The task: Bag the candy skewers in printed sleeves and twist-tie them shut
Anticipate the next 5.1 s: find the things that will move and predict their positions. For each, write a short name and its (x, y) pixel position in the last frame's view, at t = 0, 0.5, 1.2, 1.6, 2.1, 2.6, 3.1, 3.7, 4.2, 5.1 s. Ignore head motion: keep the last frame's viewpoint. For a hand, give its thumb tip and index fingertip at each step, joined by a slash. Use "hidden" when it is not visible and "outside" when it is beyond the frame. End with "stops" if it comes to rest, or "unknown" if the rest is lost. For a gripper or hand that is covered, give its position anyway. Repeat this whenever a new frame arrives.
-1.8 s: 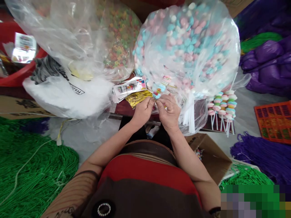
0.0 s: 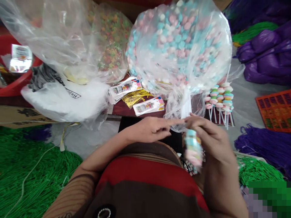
wrapped candy skewer: (193, 148) (208, 152) hidden hidden hidden hidden hidden hidden hidden hidden
printed clear candy sleeve: (149, 107) (153, 104) (164, 99) (164, 102) (165, 105) (163, 104) (162, 103) (154, 103) (156, 103) (160, 107)
pastel candy skewer: hidden hidden hidden hidden hidden hidden (231, 97) (234, 97) (185, 105) (180, 112)
left hand: (169, 131)/(181, 126) (148, 101)/(146, 101) (159, 100)/(159, 98) (161, 104)/(161, 97) (160, 98)/(150, 108) (166, 106)/(163, 111) (159, 100)/(157, 101) (153, 93)/(151, 97) (153, 97)/(151, 102) (159, 103)/(158, 104)
right hand: (193, 128)/(190, 131) (227, 152)/(226, 152) (175, 98)/(170, 102) (175, 99)/(171, 98) (172, 100)/(169, 95) (170, 101)/(172, 112) (229, 106)/(226, 107) (237, 109)/(231, 111) (202, 115)/(198, 117) (198, 117)/(197, 119)

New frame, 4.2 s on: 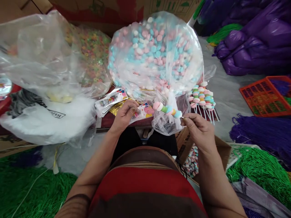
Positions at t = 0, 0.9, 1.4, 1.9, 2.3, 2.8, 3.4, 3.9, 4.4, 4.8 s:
printed clear candy sleeve: (140, 113) (145, 115) (141, 114) (145, 116) (139, 102) (133, 89) (126, 97) (124, 93) (131, 92) (131, 105)
pastel candy skewer: (167, 110) (165, 116) (161, 116) (159, 118) (151, 111) (145, 108) (144, 109) (143, 110) (142, 107) (138, 111)
left hand: (136, 108)/(137, 111) (143, 112)/(143, 112) (140, 107)/(140, 109) (146, 111)/(144, 112) (141, 102)/(127, 80) (150, 102)/(149, 106) (142, 107)/(145, 93) (136, 90)/(139, 104) (152, 105)/(149, 110) (132, 94)/(136, 93)
right hand: (183, 118)/(181, 119) (182, 120)/(182, 121) (178, 121)/(176, 121) (175, 124)/(172, 126) (166, 123)/(162, 125) (154, 122)/(150, 128) (153, 124)/(151, 121) (157, 123)/(153, 128) (155, 123)/(152, 125) (154, 124)/(152, 121)

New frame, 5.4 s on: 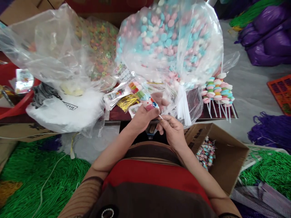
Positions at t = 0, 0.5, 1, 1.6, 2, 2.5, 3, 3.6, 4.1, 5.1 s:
printed clear candy sleeve: (138, 90) (137, 100) (137, 99) (150, 90) (150, 90) (148, 89) (166, 105) (164, 105) (121, 91) (117, 90)
pastel candy skewer: (145, 99) (140, 103) (139, 101) (150, 90) (150, 90) (148, 89) (166, 105) (164, 105) (121, 91) (117, 90)
left hand: (159, 107)/(160, 101) (130, 81)/(135, 92) (145, 89)/(141, 93) (161, 103)/(160, 99) (166, 110)/(156, 115) (163, 97)/(165, 92) (168, 126)/(169, 135) (156, 117)/(158, 127) (123, 98)/(126, 105) (120, 97)/(122, 103)
right hand: (161, 120)/(157, 118) (164, 119)/(161, 120) (158, 118)/(154, 124) (158, 118)/(156, 119) (162, 114)/(160, 118) (157, 117)/(156, 120) (179, 112)/(167, 102) (156, 110)/(158, 103) (138, 99)/(136, 98) (141, 95)/(140, 98)

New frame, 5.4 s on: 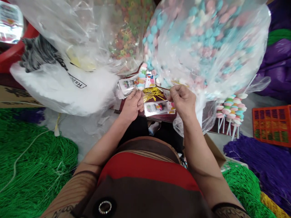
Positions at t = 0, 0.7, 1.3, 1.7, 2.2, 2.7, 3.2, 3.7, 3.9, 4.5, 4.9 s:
printed clear candy sleeve: (142, 78) (164, 83) (178, 96) (180, 86) (168, 113) (163, 109) (184, 135) (223, 162) (210, 166) hidden hidden
pastel candy skewer: (142, 78) (164, 83) (178, 96) (180, 86) (168, 113) (163, 109) (184, 135) (223, 162) (210, 166) hidden hidden
gold twist tie: (164, 88) (159, 97) (166, 110) (165, 98) hidden hidden hidden hidden hidden hidden hidden
printed clear candy sleeve: (159, 108) (159, 108) (159, 108) (159, 108) (159, 108) (159, 108) (159, 108) (167, 107) (166, 106) (184, 113) (182, 113)
left hand: (143, 87)/(143, 96) (158, 89)/(155, 102) (168, 104)/(163, 117) (167, 99)/(162, 108) (162, 82)/(190, 100) (154, 71)/(175, 116) (184, 129)/(192, 132) (165, 107)/(163, 102) (163, 104)/(159, 101) (177, 113)/(175, 113) (178, 113)/(170, 116)
right hand: (169, 89)/(168, 93) (159, 97)/(159, 102) (165, 108)/(163, 111) (168, 101)/(167, 104) (175, 104)/(171, 105) (176, 111)/(171, 111) (186, 113)/(184, 115) (223, 147)/(223, 147) (212, 150)/(216, 155) (191, 115)/(190, 107) (185, 114)/(188, 102)

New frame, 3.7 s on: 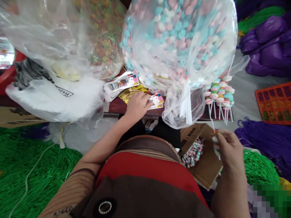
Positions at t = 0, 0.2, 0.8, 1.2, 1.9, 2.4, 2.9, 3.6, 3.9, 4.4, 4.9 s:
printed clear candy sleeve: (217, 147) (209, 155) hidden hidden hidden hidden hidden hidden hidden hidden hidden
pastel candy skewer: (217, 147) (209, 155) hidden hidden hidden hidden hidden hidden hidden hidden hidden
printed clear candy sleeve: (153, 102) (153, 102) (165, 105) (162, 104) (162, 103) (162, 100) (156, 98) (156, 100) (158, 101) (159, 108) (155, 107)
pastel candy skewer: hidden hidden hidden hidden hidden (231, 95) (228, 93) (185, 105) (182, 106) (177, 111) (171, 113)
left hand: (152, 102)/(149, 99) (151, 100)/(147, 99) (160, 106)/(160, 106) (159, 105)/(154, 110) (161, 100)/(152, 108) (156, 95)/(150, 104) (150, 92)/(147, 96) (147, 93)/(146, 101) (149, 94)/(147, 102) (158, 99)/(153, 107) (156, 95)/(159, 100)
right hand: (215, 133)/(215, 132) (209, 138)/(213, 142) (170, 105)/(171, 98) (165, 105)/(167, 93) (171, 98)/(164, 96) (219, 104)/(216, 103) (226, 108)/(222, 108) (205, 113)/(201, 114) (204, 113)/(202, 115) (203, 114)/(198, 118) (188, 117)/(187, 117)

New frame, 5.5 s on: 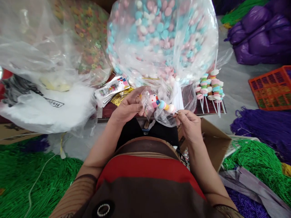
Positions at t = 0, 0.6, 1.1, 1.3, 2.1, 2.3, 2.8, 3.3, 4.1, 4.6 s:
printed clear candy sleeve: (146, 101) (136, 96) (132, 89) (130, 84) (128, 90) (128, 90) (124, 92) (130, 96) (135, 92) (136, 96)
pastel candy skewer: (161, 105) (156, 106) (151, 103) (150, 100) (147, 102) (146, 103) (147, 105) (141, 105) (139, 99) (136, 96)
left hand: (142, 95)/(144, 88) (140, 89)/(147, 95) (137, 84)/(142, 80) (138, 83)/(141, 77) (139, 81)/(142, 93) (136, 88)/(144, 94) (119, 80)/(123, 78) (126, 84)/(131, 85) (145, 94)/(147, 89) (151, 86)/(146, 100)
right hand: (179, 112)/(175, 115) (173, 115)/(172, 115) (168, 115)/(164, 124) (166, 116)/(160, 118) (163, 115)/(161, 116) (161, 117)/(158, 123) (165, 116)/(164, 115) (162, 117)/(156, 127) (157, 117)/(152, 120) (154, 115)/(149, 114)

